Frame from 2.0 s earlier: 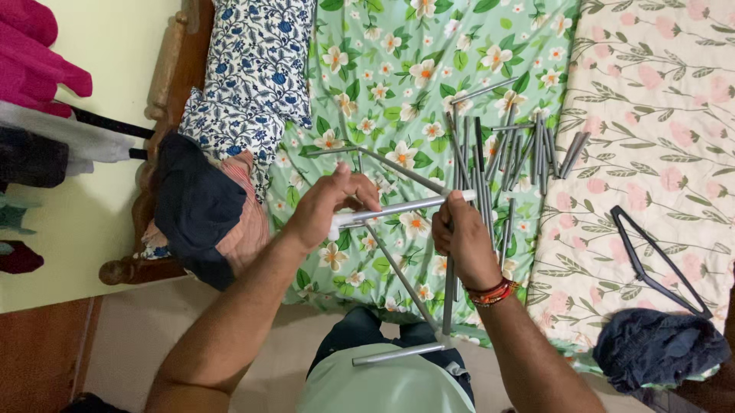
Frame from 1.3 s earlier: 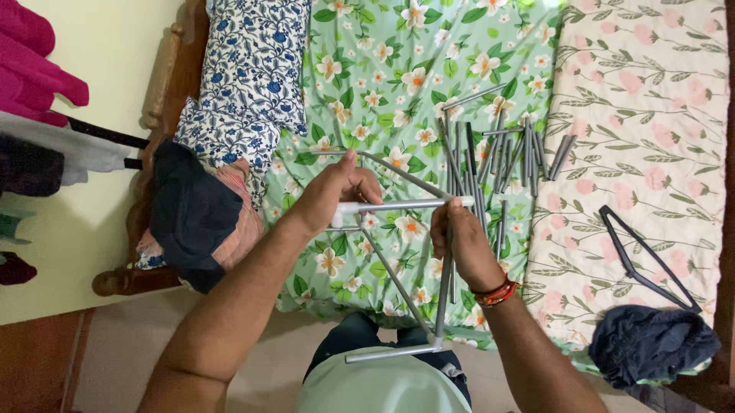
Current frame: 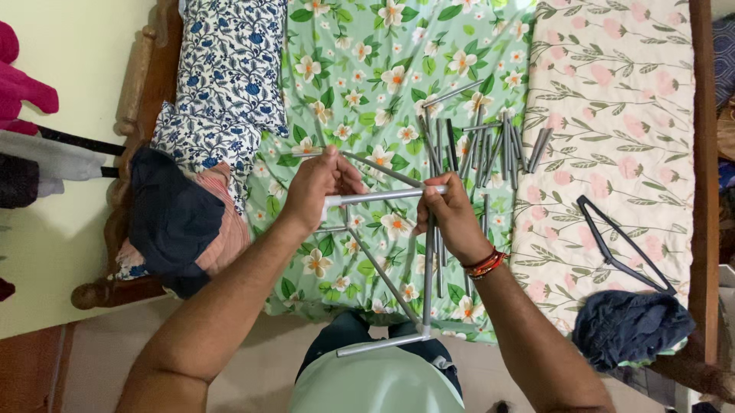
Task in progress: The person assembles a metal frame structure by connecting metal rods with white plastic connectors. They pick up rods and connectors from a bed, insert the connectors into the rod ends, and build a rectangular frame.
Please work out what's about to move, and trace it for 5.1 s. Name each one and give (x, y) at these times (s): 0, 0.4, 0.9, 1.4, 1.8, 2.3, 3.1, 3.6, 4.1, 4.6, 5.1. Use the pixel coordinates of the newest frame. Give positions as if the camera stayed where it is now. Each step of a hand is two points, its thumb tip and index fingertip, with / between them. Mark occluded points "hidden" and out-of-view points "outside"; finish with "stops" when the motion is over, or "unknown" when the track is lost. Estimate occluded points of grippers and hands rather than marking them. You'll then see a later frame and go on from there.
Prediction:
metal rod frame with white joints: (385, 224) (404, 223) (369, 216) (351, 192) (341, 189) (326, 187) (334, 194) (338, 193) (340, 201) (326, 212) (321, 220)
white plastic connector: hidden hidden hidden hidden hidden hidden hidden hidden hidden (420, 252) (386, 253)
left hand: (326, 147)/(355, 178) (351, 149)/(384, 175) (349, 179)/(355, 172) (326, 162)/(320, 146) (374, 228)/(372, 203) (377, 219)/(381, 211) (386, 246)/(384, 242) (390, 245)/(388, 243) (398, 242)/(398, 240) (397, 237)/(399, 231) (399, 248)/(402, 241)
right hand: (429, 187)/(428, 189) (459, 174)/(448, 175) (423, 181)/(410, 181) (415, 204)/(414, 199) (409, 199)/(404, 195) (395, 179)/(382, 181) (373, 227)/(372, 210) (389, 236)/(387, 230) (428, 244)/(425, 245) (433, 250)/(426, 250) (394, 262)/(388, 239)

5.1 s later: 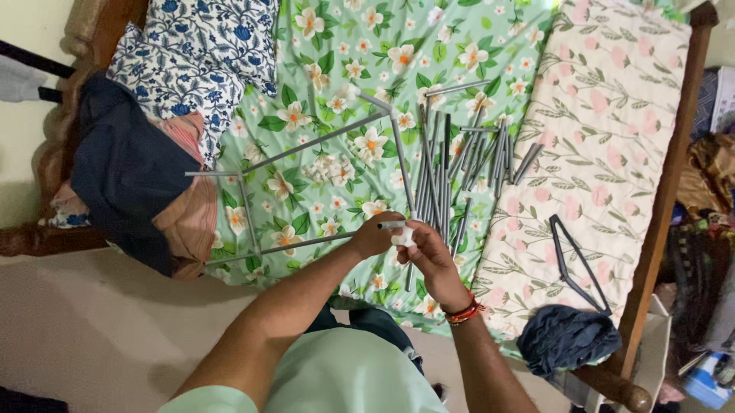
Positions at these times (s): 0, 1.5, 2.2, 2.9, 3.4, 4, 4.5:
metal rod frame with white joints: (324, 187) (324, 189) (324, 191) (327, 191) (338, 196) (328, 218) (330, 218)
white plastic connector: (403, 237) (369, 225) (368, 225) (363, 227) (369, 222) (375, 220) (378, 220)
left hand: (401, 231)/(403, 223) (383, 224)/(396, 220) (392, 231)/(399, 225) (389, 229)/(391, 222) (376, 226)/(375, 207) (381, 228)/(384, 211) (381, 219)/(386, 203)
right hand: (411, 248)/(407, 224) (370, 235)/(374, 217) (367, 236)/(373, 222) (366, 236)/(371, 224) (370, 233)/(377, 220) (377, 233)/(385, 228) (379, 227)/(378, 238)

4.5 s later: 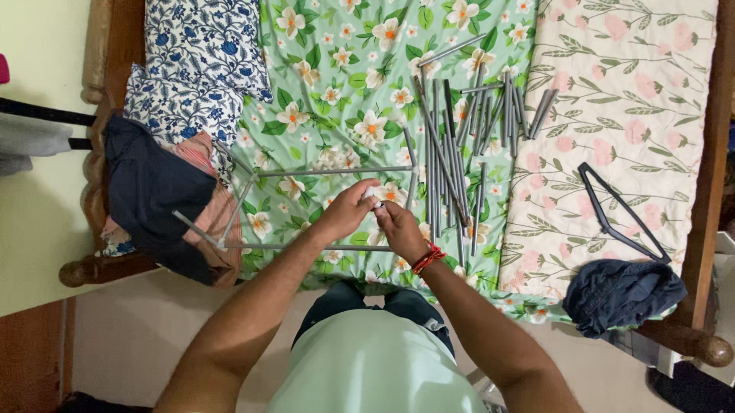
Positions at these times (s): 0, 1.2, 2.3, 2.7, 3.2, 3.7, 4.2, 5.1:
white plastic connector: (373, 201) (371, 205) (373, 208) (372, 211) (370, 209) (369, 208) (341, 197) (376, 208)
left hand: (374, 199)/(378, 183) (370, 216)/(377, 179) (374, 217)/(375, 194) (376, 218)/(371, 196) (375, 224)/(373, 191) (381, 217)/(375, 202) (349, 189)/(351, 184) (372, 202)/(380, 196)
right hand: (376, 208)/(378, 219) (366, 217)/(367, 197) (369, 217)/(372, 211) (369, 221)/(371, 211) (371, 223)/(372, 214) (370, 222)/(369, 208) (373, 221)/(378, 220) (372, 221)/(373, 210)

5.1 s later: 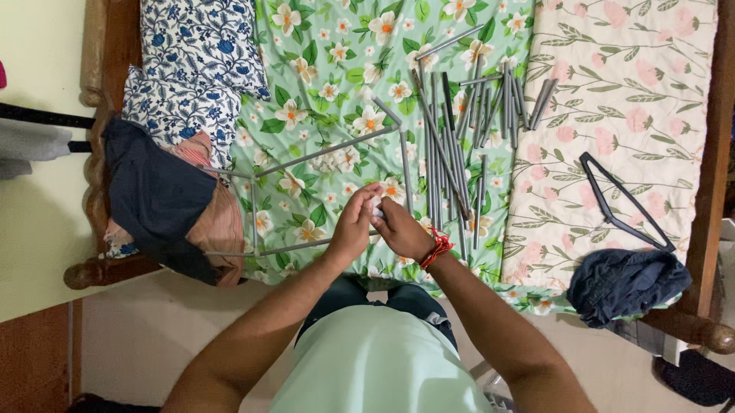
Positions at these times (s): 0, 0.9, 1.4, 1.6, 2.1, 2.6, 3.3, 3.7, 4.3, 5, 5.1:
white plastic connector: (376, 206) (384, 213) (380, 209) (377, 211) (380, 216) (380, 213) (380, 212) (380, 209) (373, 213) (359, 200) (357, 206)
left hand: (371, 200)/(380, 194) (384, 221)/(389, 201) (388, 221)/(377, 201) (392, 221)/(375, 192) (381, 226)/(386, 200) (384, 226)/(384, 196) (385, 227)/(383, 196) (382, 223)/(382, 197) (372, 205)/(379, 204) (354, 193)/(368, 198) (355, 197)/(369, 198)
right hand: (371, 220)/(373, 208) (378, 222)/(378, 204) (382, 221)/(386, 212) (382, 220)/(387, 212) (382, 226)/(382, 211) (382, 223)/(386, 215) (383, 223)/(390, 216) (385, 224)/(388, 213) (380, 224)/(382, 216) (390, 225)/(393, 217) (388, 223)/(393, 216)

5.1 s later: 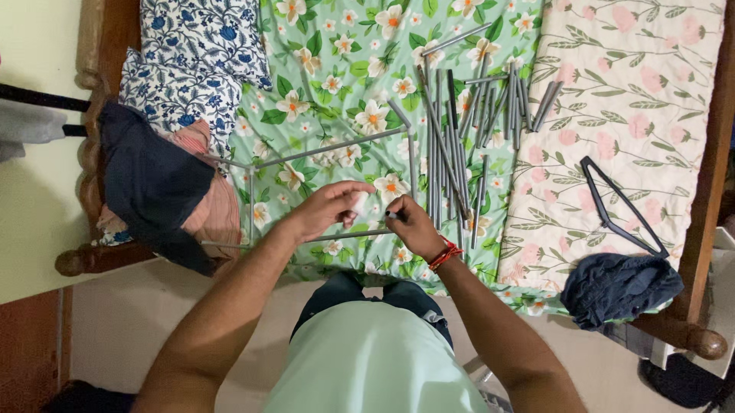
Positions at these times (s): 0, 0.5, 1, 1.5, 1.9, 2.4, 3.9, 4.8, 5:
white plastic connector: (358, 203) (370, 217) (373, 216) (370, 217) (353, 206) (360, 223) (364, 205) (367, 210) (365, 200)
left hand: (357, 194)/(370, 195) (363, 195)/(370, 211) (375, 202)/(372, 204) (375, 203)/(375, 207) (360, 189)/(361, 194) (371, 211)/(363, 215) (368, 187)/(367, 190) (368, 209)/(368, 196) (356, 199)/(357, 187)
right hand: (387, 221)/(393, 214) (377, 225)/(380, 219) (377, 228)/(379, 220) (375, 229)/(377, 222) (381, 227)/(382, 221) (375, 230)/(377, 224) (376, 228)/(379, 223) (379, 222)/(381, 217) (379, 222)/(381, 218)

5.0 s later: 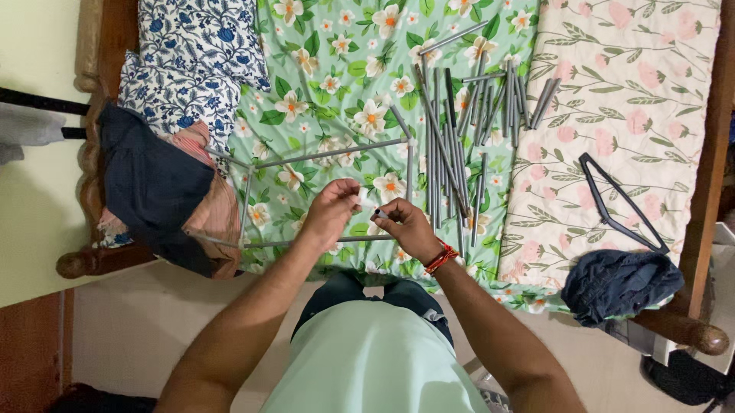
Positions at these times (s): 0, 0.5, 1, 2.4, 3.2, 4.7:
metal rod frame with white joints: (326, 196) (332, 195) (337, 195) (322, 181) (321, 199) (326, 201)
white plastic connector: hidden hidden hidden (340, 171) (354, 207) (366, 222)
left hand: (354, 198)/(355, 186) (348, 199)/(349, 191) (337, 209)/(334, 203) (326, 158)/(338, 168) (348, 198)/(361, 203) (364, 218)/(367, 217)
right hand: (378, 221)/(379, 217) (395, 221)/(396, 214) (423, 233)/(420, 226) (386, 206)/(386, 196) (388, 220)/(387, 208) (369, 235)/(367, 226)

